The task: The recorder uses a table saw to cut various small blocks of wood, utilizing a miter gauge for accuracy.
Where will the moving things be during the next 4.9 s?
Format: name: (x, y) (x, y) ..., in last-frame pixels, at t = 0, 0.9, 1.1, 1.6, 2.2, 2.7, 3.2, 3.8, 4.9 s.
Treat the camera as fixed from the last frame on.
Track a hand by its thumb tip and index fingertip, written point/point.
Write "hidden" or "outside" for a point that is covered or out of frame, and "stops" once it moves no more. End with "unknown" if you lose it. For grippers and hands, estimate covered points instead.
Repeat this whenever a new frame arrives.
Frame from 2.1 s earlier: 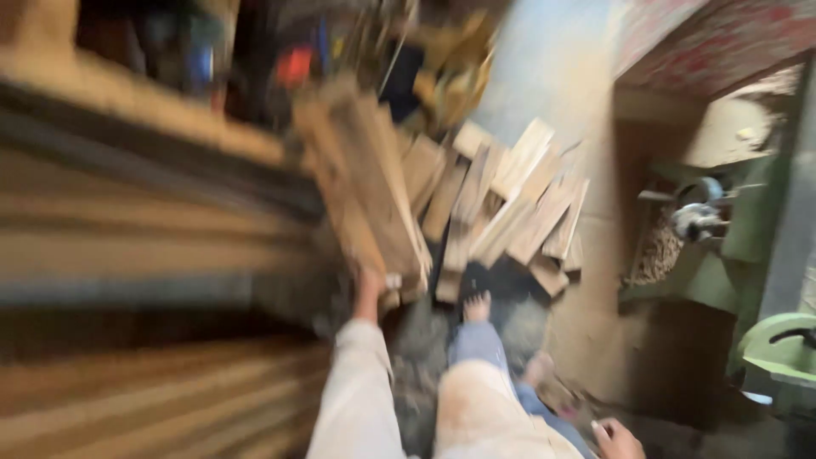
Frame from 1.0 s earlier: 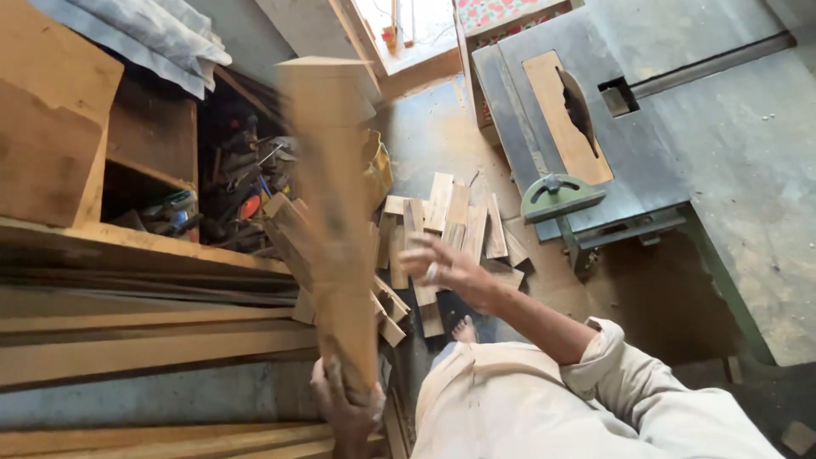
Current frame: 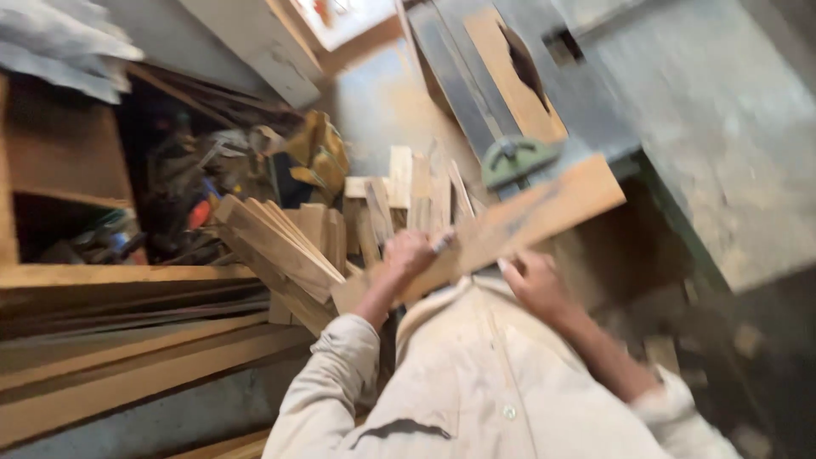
wooden plank with dark streak: (482, 238) (459, 229) (459, 223) (451, 220) (446, 215) (448, 213) (448, 211) (448, 207) (446, 203)
green miter gauge: (518, 163) (504, 163) (503, 156) (497, 149) (491, 144) (495, 140) (496, 136) (499, 131) (496, 127)
left hand: (451, 237)/(424, 247) (434, 222)/(409, 242) (433, 214)/(409, 232) (469, 191)/(459, 190) (466, 181)/(456, 184) (467, 178)/(455, 182) (469, 174)/(452, 184) (470, 169)/(452, 181) (469, 166)/(451, 175)
right hand: (504, 271)/(510, 272) (480, 202)/(482, 176) (479, 195)/(480, 174) (474, 182)/(471, 167) (473, 175)/(470, 157) (475, 170)/(472, 156) (479, 164)/(474, 153) (480, 160)/(476, 150) (478, 156)/(474, 146)

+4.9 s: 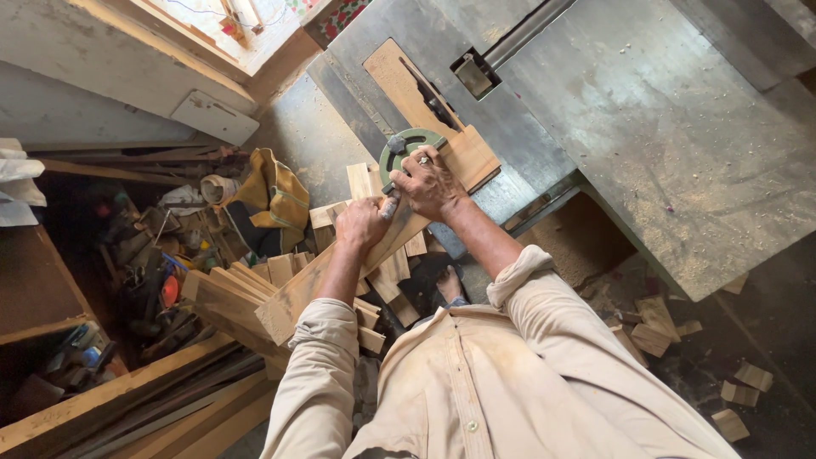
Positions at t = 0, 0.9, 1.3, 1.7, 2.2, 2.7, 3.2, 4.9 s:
wooden plank with dark streak: (383, 237) (381, 235) (379, 235) (379, 231) (378, 228) (377, 222) (373, 220) (624, 276)
green miter gauge: (409, 153) (408, 152) (407, 150) (406, 148) (404, 144) (403, 140) (401, 135) (409, 185)
left hand: (395, 196)/(385, 206) (393, 197)/(384, 203) (392, 195)/(385, 201) (392, 193)/(383, 197) (390, 190)/(384, 193) (389, 186)/(384, 189) (385, 179)/(377, 189) (547, 290)/(528, 254)
right hand: (400, 185)/(392, 177) (399, 183)/(392, 176) (397, 183)/(390, 175) (394, 180)/(389, 173) (394, 175)/(387, 166) (392, 171)/(386, 162) (390, 167)/(384, 159) (678, 287)/(694, 282)

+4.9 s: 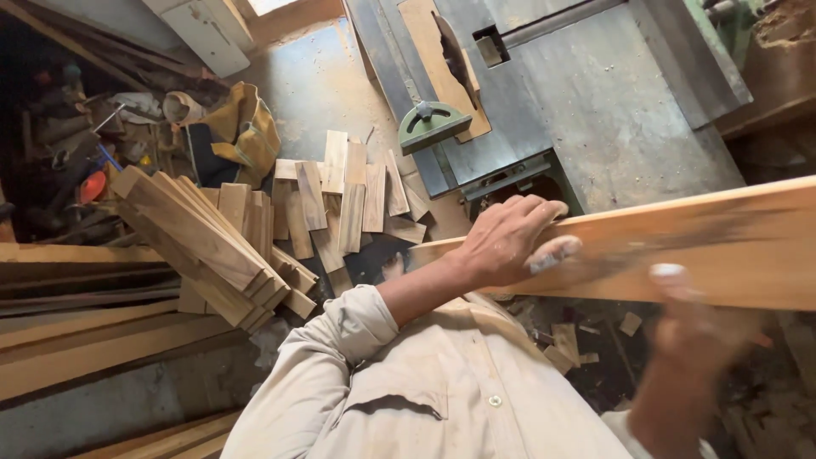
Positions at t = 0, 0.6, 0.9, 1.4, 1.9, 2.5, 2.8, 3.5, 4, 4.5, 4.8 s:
wooden plank with dark streak: (637, 249) outside outside (677, 50) (423, 163) (486, 181) (498, 176) (510, 155) (514, 150) (517, 142) (517, 138)
green miter gauge: (431, 126) (431, 126) (431, 126) (431, 126) (431, 126) (431, 126) (431, 126) (455, 131) (456, 127) (453, 122) (453, 119)
thin wood offcut: (473, 79) (473, 79) (473, 79) (509, 173) hidden hidden hidden hidden hidden hidden hidden
left hand: (572, 243)/(555, 212) (416, 276)/(406, 275) (384, 286)/(375, 287) (383, 294)/(373, 290) (417, 192)/(343, 118) (328, 222)/(329, 233) (353, 213)/(365, 223) (426, 174)/(411, 171) (429, 166)/(409, 167) (435, 159)/(408, 163) (434, 157)/(409, 161)
right hand: (673, 270)/(691, 267) (815, 2)/outside outside outside/(805, 3) (468, 178)/(471, 153) (391, 203)/(392, 204) (420, 211)/(420, 191) (432, 181)/(431, 156) (434, 170)/(432, 144) (436, 165)/(430, 140) (435, 163)/(430, 137)

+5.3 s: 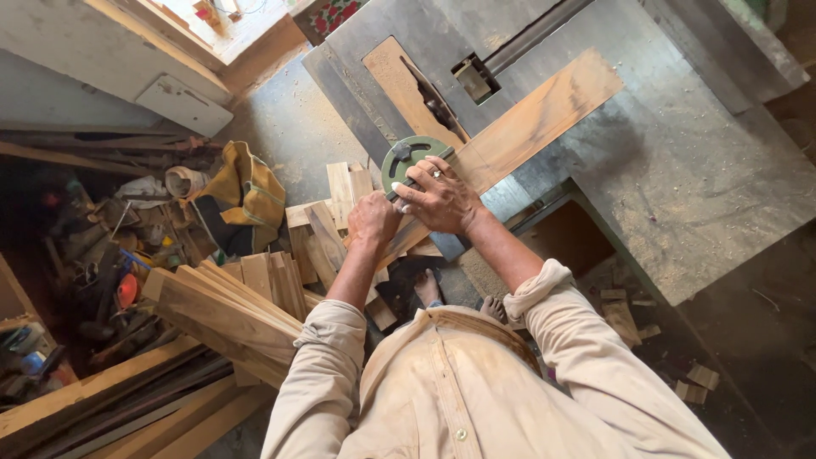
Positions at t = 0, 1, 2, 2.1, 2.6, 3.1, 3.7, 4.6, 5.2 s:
wooden plank with dark streak: (485, 161) (481, 156) (479, 157) (477, 154) (477, 153) (474, 151) (472, 147) (470, 136) (469, 134)
green miter gauge: (414, 162) (414, 156) (413, 157) (412, 154) (411, 152) (409, 149) (406, 146) (403, 139) (401, 135)
left hand: (406, 198)/(389, 207) (402, 195)/(387, 200) (404, 192)/(386, 202) (404, 192)/(385, 201) (402, 189)/(384, 198) (401, 188)/(382, 197) (399, 183)/(379, 193) (394, 176)/(375, 184) (392, 171)/(374, 183)
right hand: (403, 210)/(395, 187) (402, 202)/(395, 179) (401, 205)/(394, 181) (400, 204)/(393, 181) (398, 200)/(392, 176) (396, 197)/(391, 173) (393, 192)/(389, 170) (389, 184)/(384, 161) (388, 180)/(382, 157)

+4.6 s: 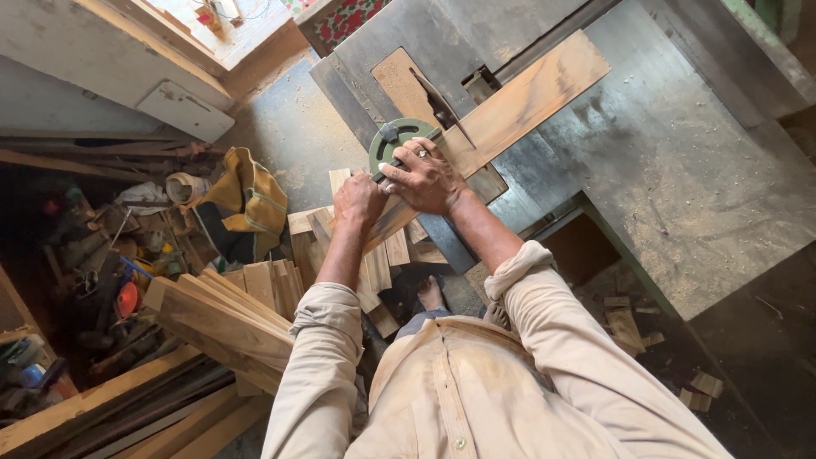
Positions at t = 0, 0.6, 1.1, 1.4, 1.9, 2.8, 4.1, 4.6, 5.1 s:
wooden plank with dark streak: (469, 143) (468, 140) (413, 181) (414, 178) (432, 202) (434, 301) (508, 356) (502, 352) (466, 357)
green miter gauge: (402, 144) (401, 141) (401, 135) (402, 133) (438, 137) (420, 164) stops
pale wooden block: hidden hidden (530, 94) (530, 94) (530, 94) (731, 256) outside (769, 432) hidden
left hand: (392, 182)/(373, 190) (390, 177)/(372, 188) (390, 174)/(370, 185) (389, 173)/(371, 182) (419, 188)/(395, 199) (433, 287)/(409, 298) (537, 362)/(495, 353) (500, 350)/(461, 348) (442, 369)/(417, 377)
right hand: (386, 190)/(381, 167) (385, 186)/(380, 163) (385, 183)/(378, 159) (384, 184)/(378, 162) (407, 204)/(415, 173) (760, 341)/(716, 289) outside outside (584, 379)/(564, 373)

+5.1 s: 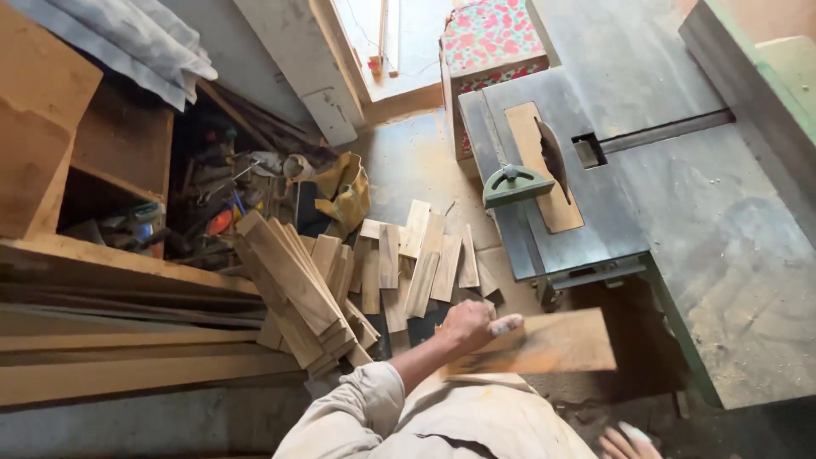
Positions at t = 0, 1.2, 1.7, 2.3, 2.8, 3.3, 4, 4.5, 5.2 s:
wooden plank with dark streak: (529, 344) (467, 303) (412, 331) (414, 271) (410, 255) stops
green miter gauge: (515, 186) (515, 186) (515, 186) (515, 186) (511, 212) (511, 222) stops
thick brown wooden plank: (288, 272) (288, 272) (288, 272) (288, 272) (288, 272) (288, 272) (268, 288) (402, 248) (523, 273)
left hand: (519, 323)/(486, 333) (410, 367)/(414, 352) (395, 339)/(400, 352) (411, 310)/(408, 312) (478, 232)/(482, 227) (420, 275)/(411, 264) (311, 316)/(274, 340) (398, 376)/(371, 346) (470, 298)/(435, 296)
right hand: (632, 435)/(610, 423) (446, 305)/(453, 289) (437, 340)/(435, 338) (517, 417)/(522, 414) (543, 423)/(547, 416) outside (515, 409)/(520, 399) (360, 312)/(371, 283) (499, 293)/(492, 274)

